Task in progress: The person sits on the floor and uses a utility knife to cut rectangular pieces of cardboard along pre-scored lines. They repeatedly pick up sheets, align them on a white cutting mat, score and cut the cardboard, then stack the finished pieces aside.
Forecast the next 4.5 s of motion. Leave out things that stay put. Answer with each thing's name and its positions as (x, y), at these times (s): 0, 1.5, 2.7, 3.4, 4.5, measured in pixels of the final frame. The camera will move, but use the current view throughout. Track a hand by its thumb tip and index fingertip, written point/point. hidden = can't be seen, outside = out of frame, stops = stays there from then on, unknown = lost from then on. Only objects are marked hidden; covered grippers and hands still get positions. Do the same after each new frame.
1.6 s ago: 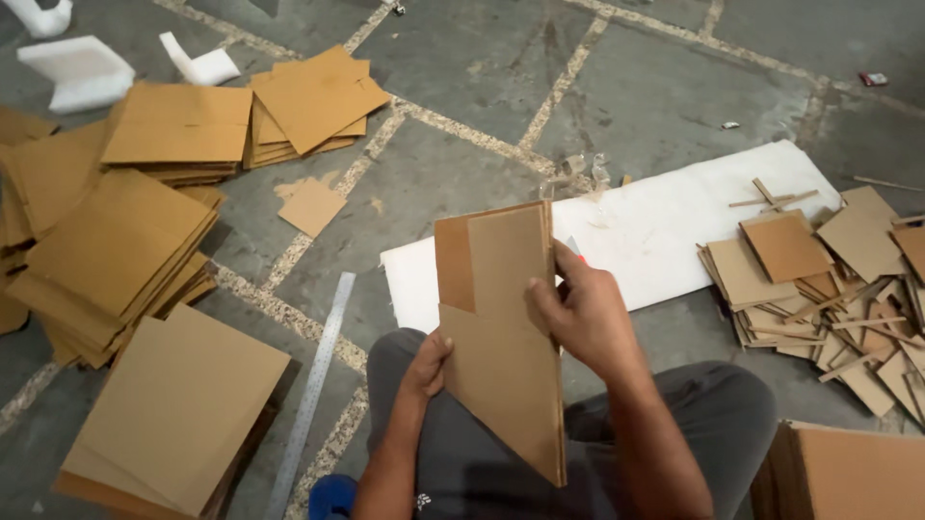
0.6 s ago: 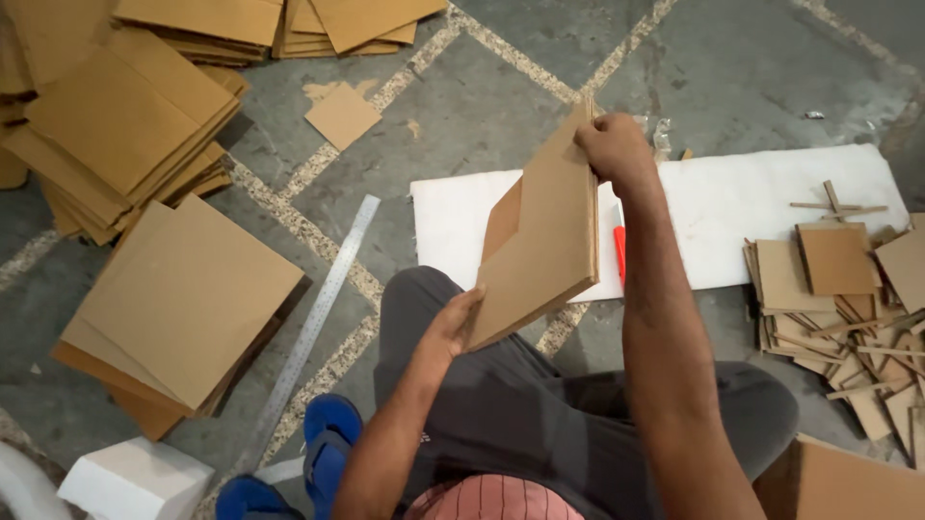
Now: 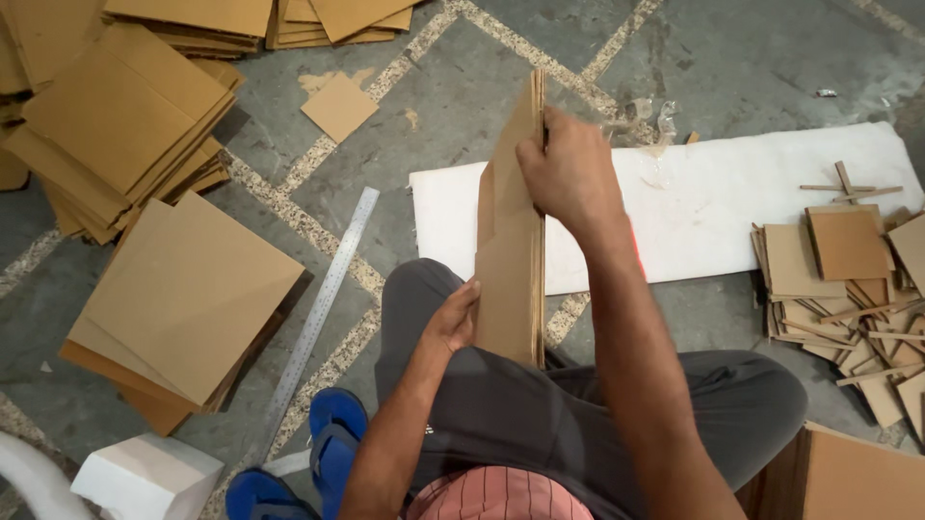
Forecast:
stack of brown cardboard sheets: (513, 231) (561, 234) (554, 212) (522, 240) (522, 248)
left hand: (479, 282)/(501, 271) (487, 255)/(471, 229) (516, 144)/(519, 134) (477, 176)/(476, 168) (510, 279)/(501, 210)
right hand: (529, 140)/(539, 135) (647, 221)/(627, 211) (581, 283)/(577, 288) (569, 298)/(565, 308) (575, 298)/(575, 317)

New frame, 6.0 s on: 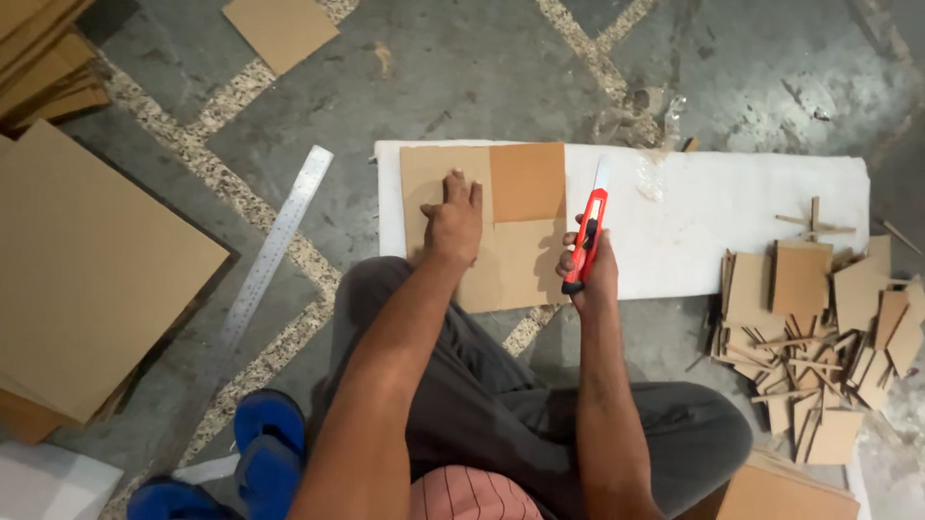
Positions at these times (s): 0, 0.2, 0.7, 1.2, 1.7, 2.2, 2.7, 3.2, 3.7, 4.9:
red utility knife: (588, 233) (590, 242) (596, 252) (530, 219) (502, 180) (502, 177) (503, 200) (505, 245) (520, 233) (505, 212)
left hand: (464, 259)/(475, 182) (464, 257)/(475, 181) (470, 253)/(479, 181) (483, 225)/(490, 179) (481, 214)/(481, 183) (477, 212)/(483, 178) (473, 217)/(481, 176) (481, 215)/(482, 177) (480, 220)/(486, 184) (479, 223)/(485, 182)
right hand: (604, 232)/(581, 220) (594, 253)/(581, 228) (585, 259)/(586, 242) (521, 253)/(538, 211) (501, 212)/(506, 174) (502, 201)/(505, 167) (509, 229)/(508, 192) (513, 273)/(509, 235) (522, 266)/(526, 226) (513, 232)/(507, 199)

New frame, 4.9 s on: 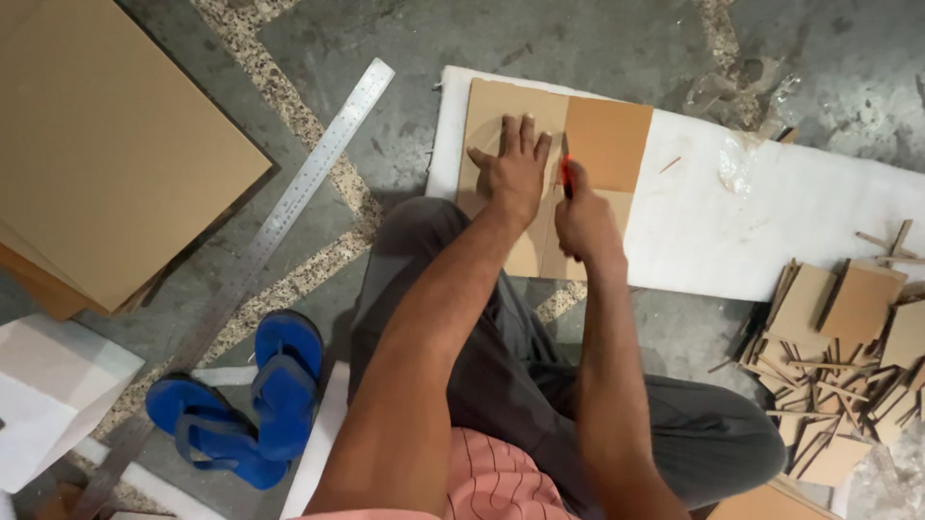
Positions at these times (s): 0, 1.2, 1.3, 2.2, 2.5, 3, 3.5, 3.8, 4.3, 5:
stack of brown cardboard sheets: (554, 182) (554, 182) (554, 182) (554, 182) (554, 182) (554, 182) (552, 202) (555, 174) (562, 175) (630, 123)
red utility knife: (568, 176) (572, 144) (573, 143) (568, 214) (565, 220) (569, 225) (654, 234) (630, 204) (654, 198) (589, 227)
left hand: (528, 177)/(545, 131) (532, 175)/(548, 137) (533, 175)/(549, 137) (533, 164)/(548, 124) (533, 167)/(549, 126) (530, 183)/(550, 135) (521, 237)/(550, 141) (516, 211)/(546, 112) (511, 217)/(548, 113) (591, 173)/(605, 138)
right hand: (573, 201)/(573, 161) (569, 168)/(582, 128) (570, 168)/(580, 131) (575, 231)/(565, 196) (574, 232)/(564, 201) (574, 235)/(564, 210) (632, 258)/(640, 248) (617, 215)/(621, 212) (619, 207)/(615, 202) (579, 204)/(581, 189)

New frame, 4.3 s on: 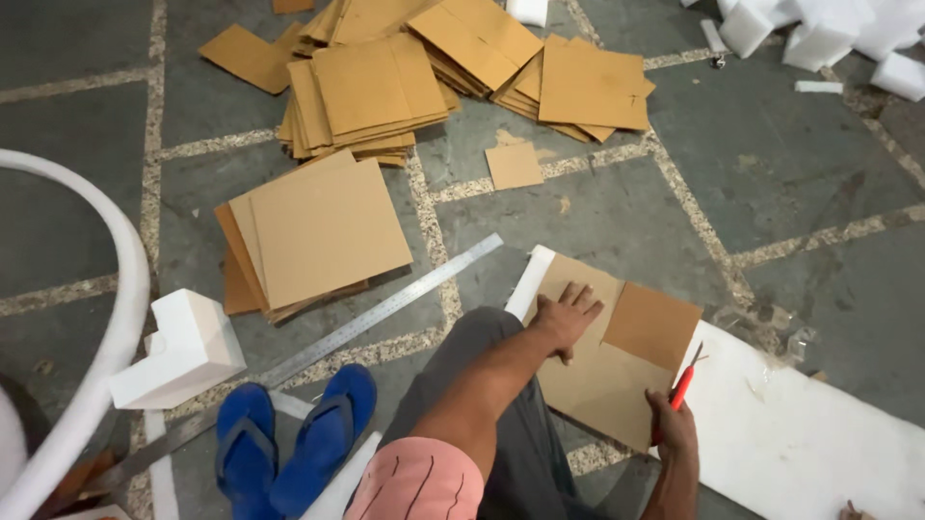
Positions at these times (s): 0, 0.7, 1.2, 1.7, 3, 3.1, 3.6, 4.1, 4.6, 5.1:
stack of brown cardboard sheets: (607, 350) (657, 324) (619, 337) (613, 338) stops
red utility knife: (681, 389) (629, 412) (592, 409) (591, 423) (608, 381) (608, 379) (609, 372) (607, 382) (598, 420) (594, 454)
left hand: (565, 366)/(600, 302) (626, 340)/(636, 320) (582, 365)/(606, 331) (578, 367)/(606, 330) (586, 357)/(599, 339) (586, 357)/(599, 339) (586, 357)/(600, 337) (584, 359)/(601, 337) (581, 362)/(602, 337) (583, 368)/(599, 344)
right hand: (651, 389)/(649, 388) (620, 388)/(623, 380) (583, 385)/(587, 378) (587, 393)/(581, 391) (596, 404)/(612, 376) (596, 403)/(612, 375) (603, 399)/(615, 367) (601, 415)/(613, 380) (588, 455)/(604, 417) (577, 493)/(598, 451)

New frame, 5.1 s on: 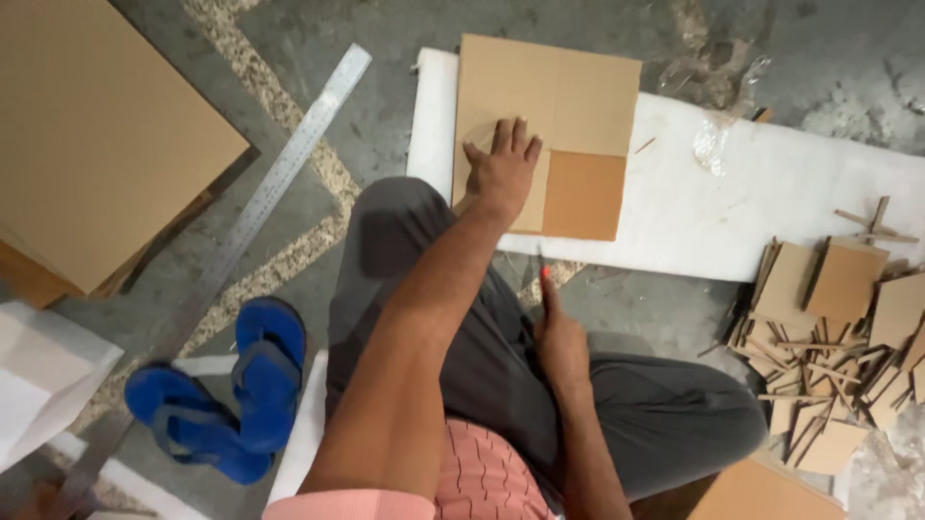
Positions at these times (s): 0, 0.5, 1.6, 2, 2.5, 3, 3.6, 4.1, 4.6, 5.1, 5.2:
red utility knife: (546, 279) (558, 204) (546, 245) (548, 276) (557, 193) (556, 184) (550, 175) (547, 233) (545, 249) (583, 275) (617, 258)
left hand: (519, 172)/(532, 135) (521, 173)/(536, 140) (520, 169)/(536, 134) (521, 172)/(535, 139) (518, 169)/(534, 137) (521, 167)/(534, 135) (519, 166)/(536, 129) (524, 161)/(539, 127) (522, 165)/(538, 131) (514, 199)/(540, 135) (513, 202)/(541, 134)
right hand: (535, 322)/(550, 275) (549, 234)/(567, 196) (545, 284)/(550, 240) (546, 315)/(553, 271) (546, 229)/(564, 189) (544, 217)/(561, 184) (553, 202)/(554, 169) (553, 266)/(552, 225) (543, 292)/(551, 249) (569, 306)/(597, 269) (594, 287)/(629, 257)

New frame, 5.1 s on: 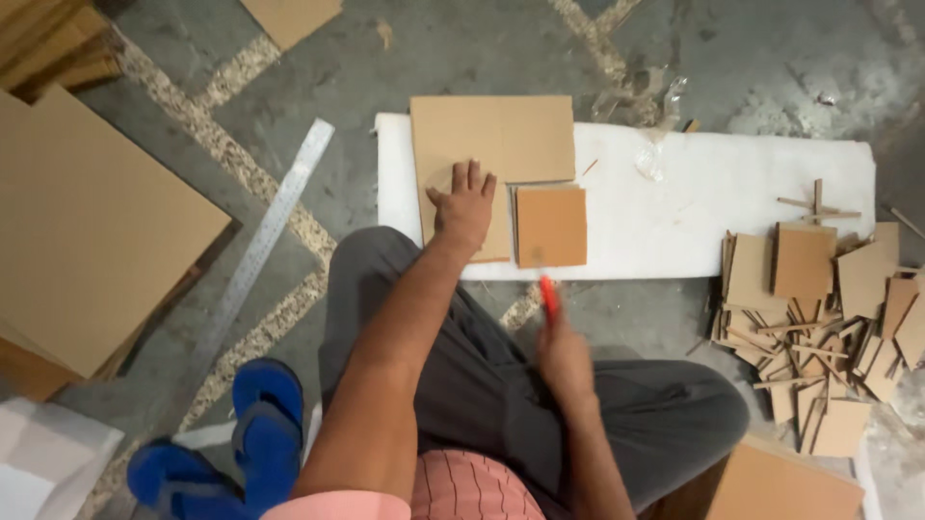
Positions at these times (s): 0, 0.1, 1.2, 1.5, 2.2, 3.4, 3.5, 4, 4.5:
stack of brown cardboard sheets: (491, 173) (491, 173) (503, 156) (490, 154) (512, 140) outside outside outside outside
red utility knife: (549, 296) (578, 275) (625, 229) stops
small orange-brown cardboard squares: (551, 227) (551, 227) (766, 219) (915, 286) hidden hidden hidden hidden hidden
left hand: (478, 238)/(490, 178) (477, 241)/(491, 177) (478, 243)/(489, 170) (475, 229)/(486, 156) (499, 216)/(507, 139) (451, 18)/(445, 3) (450, 15)/outside (452, 19)/outside (455, 7)/outside
right hand: (546, 329)/(565, 290) (567, 308)/(593, 274) (716, 266)/(713, 264) (533, 245)/(540, 232) (510, 210)/(518, 204) outside outside (537, 42)/(538, 33) (540, 36)/(544, 28)

